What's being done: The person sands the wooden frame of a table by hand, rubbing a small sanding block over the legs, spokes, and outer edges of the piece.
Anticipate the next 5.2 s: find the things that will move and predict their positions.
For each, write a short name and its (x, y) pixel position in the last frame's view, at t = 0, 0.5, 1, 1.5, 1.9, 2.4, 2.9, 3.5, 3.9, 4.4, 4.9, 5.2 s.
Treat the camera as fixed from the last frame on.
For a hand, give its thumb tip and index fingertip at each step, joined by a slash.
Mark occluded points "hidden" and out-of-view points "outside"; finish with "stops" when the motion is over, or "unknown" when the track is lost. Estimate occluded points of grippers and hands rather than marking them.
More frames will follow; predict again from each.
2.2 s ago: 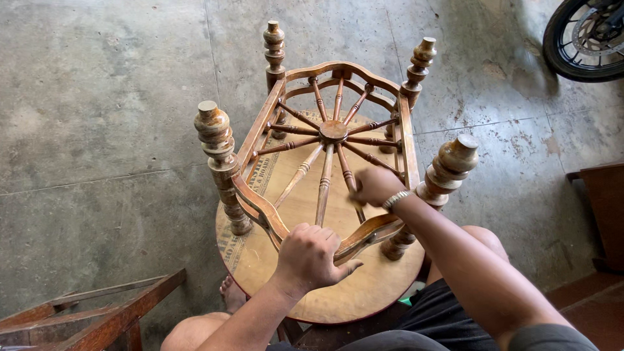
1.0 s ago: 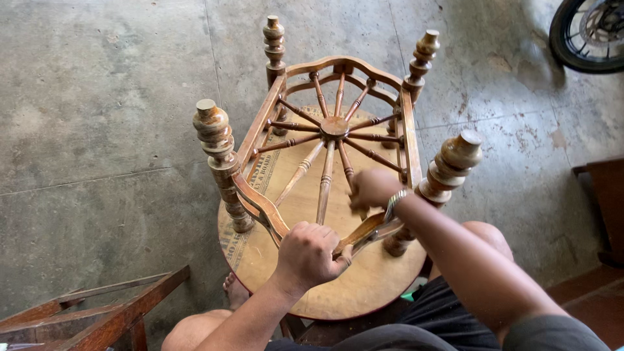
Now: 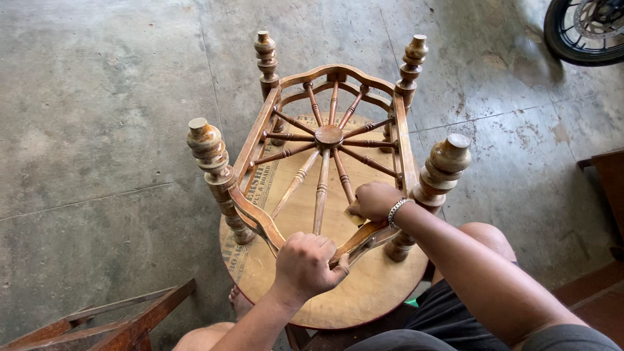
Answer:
wooden table with turned legs and spokes: (325, 170) (324, 171) (326, 170) (332, 170) (351, 171) (351, 162) (347, 165) (343, 166) stops
small folded yellow sandpaper: (356, 215) (343, 189) (351, 185) (340, 200) (350, 221) (311, 220) (338, 224) (334, 234) (328, 236) (320, 241) (323, 242) (320, 238)
left hand: (343, 254)/(324, 261) (346, 257)/(326, 262) (344, 256)/(325, 261) (330, 248)/(318, 252) (345, 241)/(329, 225) (310, 219)/(301, 221) (334, 238)/(341, 227) (331, 244)/(326, 251) (330, 226)/(326, 236) (326, 234)/(317, 240) (325, 237)/(327, 239) (318, 222)/(318, 225)
right hand: (345, 205)/(363, 204) (337, 195)/(348, 190) (349, 183)/(363, 186) (351, 193)/(350, 185) (362, 228)/(366, 207) (358, 270)/(357, 237) (356, 257)/(357, 244) (358, 259)/(355, 248) (358, 261)/(356, 250) (358, 263)/(355, 252) (357, 263)/(353, 251) (358, 261)/(353, 247)

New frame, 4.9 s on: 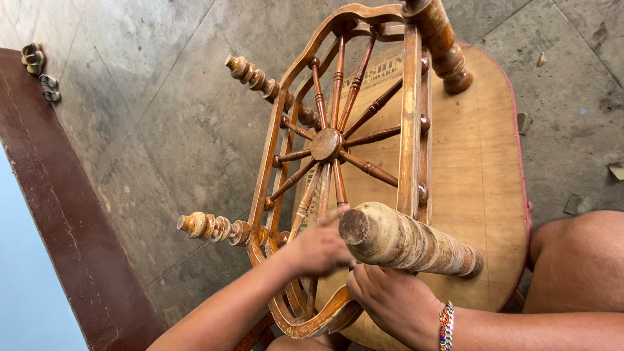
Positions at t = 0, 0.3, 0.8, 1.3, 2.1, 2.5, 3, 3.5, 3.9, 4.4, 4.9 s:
wooden table with turned legs and spokes: (347, 170) (347, 166) (347, 165) (345, 166) (346, 164) (337, 168) (338, 167) (339, 171) (341, 170) (338, 178) (335, 177)
small folded yellow sandpaper: (350, 261) (349, 255) (348, 245) (340, 235) (353, 246) (342, 191) (347, 177) (348, 174) (346, 157) (346, 160) (342, 161)
left hand: (350, 255)/(362, 252) (347, 235)/(355, 234) (345, 241)/(351, 241) (344, 232)/(344, 236) (354, 260)/(360, 263) (338, 189)/(348, 198) (353, 171)/(350, 171) (343, 166)/(349, 179) (335, 153)/(344, 155) (342, 163)/(342, 154) (342, 166)/(347, 172)
right hand: (370, 296)/(369, 279) (370, 293)/(366, 275) (372, 291)/(363, 268) (373, 291)/(365, 272) (376, 289)/(364, 267) (374, 291)/(358, 269) (374, 288)/(359, 264) (376, 290)/(362, 266) (381, 286)/(366, 266) (376, 278)/(366, 263) (375, 278)/(358, 258)

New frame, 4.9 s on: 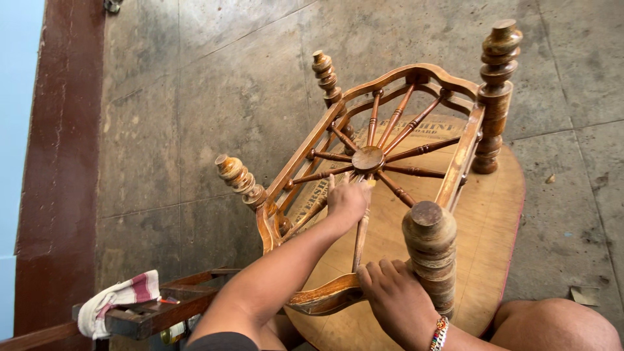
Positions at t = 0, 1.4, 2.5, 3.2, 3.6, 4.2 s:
wooden table with turned legs and spokes: (375, 189) (379, 188) (385, 188) (385, 183) (391, 181) (392, 181)
small folded yellow sandpaper: (370, 182) (376, 184) (376, 209) (370, 225) (377, 203) (372, 210)
left hand: (369, 186)/(368, 194) (379, 188)/(373, 192) (377, 207)/(382, 208) (368, 222)/(372, 225) (372, 204)/(376, 211) (369, 207)/(375, 217)
right hand: (374, 291)/(365, 267) (377, 287)/(367, 267) (382, 287)/(375, 271) (382, 286)/(379, 268) stops

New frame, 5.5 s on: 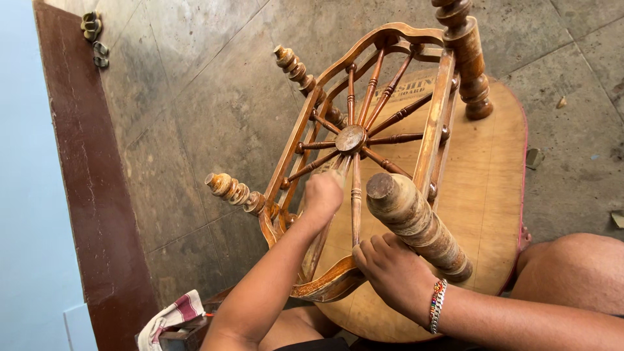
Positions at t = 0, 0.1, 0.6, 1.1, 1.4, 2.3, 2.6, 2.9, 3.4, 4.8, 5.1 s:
wooden table with turned legs and spokes: (366, 167) (368, 166) (367, 162) (363, 162) (355, 157) (305, 181) (288, 187) (283, 187) (275, 189) (282, 191) (283, 189)
small folded yellow sandpaper: (336, 177) (345, 184) (369, 169) (358, 237) (336, 234) (360, 238) (361, 243) (323, 273) (321, 257) (319, 143) (336, 193)
left hand: (337, 174)/(336, 184) (344, 181)/(343, 188) (352, 164)/(357, 165) (350, 224)/(360, 234) (333, 230)/(331, 244) (298, 305)/(294, 280) (309, 290)/(295, 272) (297, 291)/(295, 271) (286, 302)/(289, 270) (311, 297)/(303, 270) (313, 299)/(305, 272)
right hand: (373, 271)/(368, 253) (374, 271)/(368, 254) (375, 269)/(371, 255) (371, 266)/(366, 252) (365, 260)/(348, 230) (364, 251)/(362, 247) (368, 242)/(354, 229) (334, 278)/(320, 266) (322, 257)/(311, 251) (317, 154)/(320, 152) (330, 186)/(344, 185)

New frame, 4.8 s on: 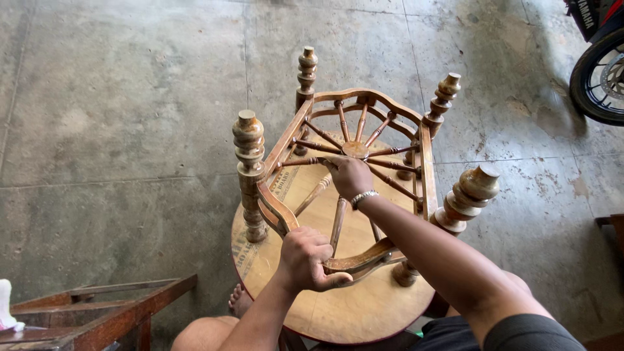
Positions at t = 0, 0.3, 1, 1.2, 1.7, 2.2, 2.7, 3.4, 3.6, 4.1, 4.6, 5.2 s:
wooden table with turned legs and spokes: (346, 184) (348, 183) (356, 180) (361, 181) (349, 186) (348, 180) (345, 192) (315, 200) (314, 201) (313, 214) (317, 210) (345, 205)
small folded yellow sandpaper: (326, 164) (300, 210) (475, 225) (501, 215) (457, 227) (415, 238) (375, 249) (444, 248) (464, 248) (516, 248) (483, 217) (518, 215)
left hand: (354, 279)/(318, 262) (359, 280)/(322, 264) (356, 277)/(321, 266) (352, 279)/(314, 270) (313, 289)/(287, 274) (272, 253)/(248, 245) (213, 242)/(201, 222) (271, 317)/(261, 289) (272, 317)/(263, 290) (272, 329)/(265, 314) (254, 332)/(246, 321) (268, 319)/(256, 298)
right hand: (322, 171)/(315, 171) (301, 202)/(307, 206) (491, 225)/(471, 235) (520, 217)/(495, 204) (427, 210)/(397, 209) (394, 214)/(374, 220) (366, 244)/(342, 249) (290, 259)/(270, 259) (284, 264)/(265, 268) (495, 238)/(475, 234) (448, 218)/(469, 210) (477, 215)/(498, 211)

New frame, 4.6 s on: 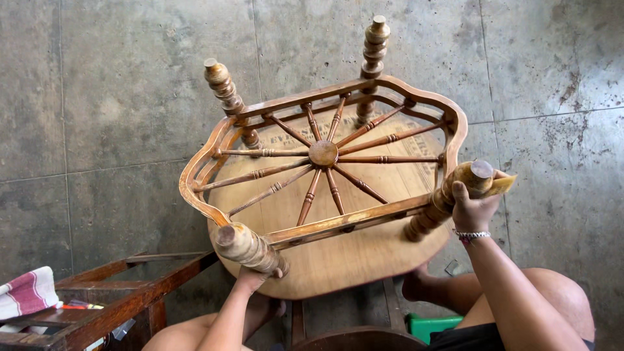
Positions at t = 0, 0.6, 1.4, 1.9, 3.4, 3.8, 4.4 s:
wooden table with turned legs and spokes: (325, 175) (344, 173) (334, 166) (337, 160) (329, 147) (326, 149) (333, 147)
small folded yellow sandpaper: (501, 184) (539, 186) (499, 204) (466, 202) (415, 181) (411, 178) (463, 189)
left hand: (280, 269)/(275, 260) (276, 264)/(274, 246) (271, 247)/(261, 218) (286, 236)/(270, 217) (297, 212)/(290, 214) (293, 215)/(286, 217) (288, 219)/(267, 201)
right hand: (456, 186)/(488, 175) (485, 185)/(521, 179) (461, 207)/(486, 197) (434, 206)/(455, 194) (404, 182)/(423, 186) (401, 181)/(418, 183) (418, 187)/(433, 183)

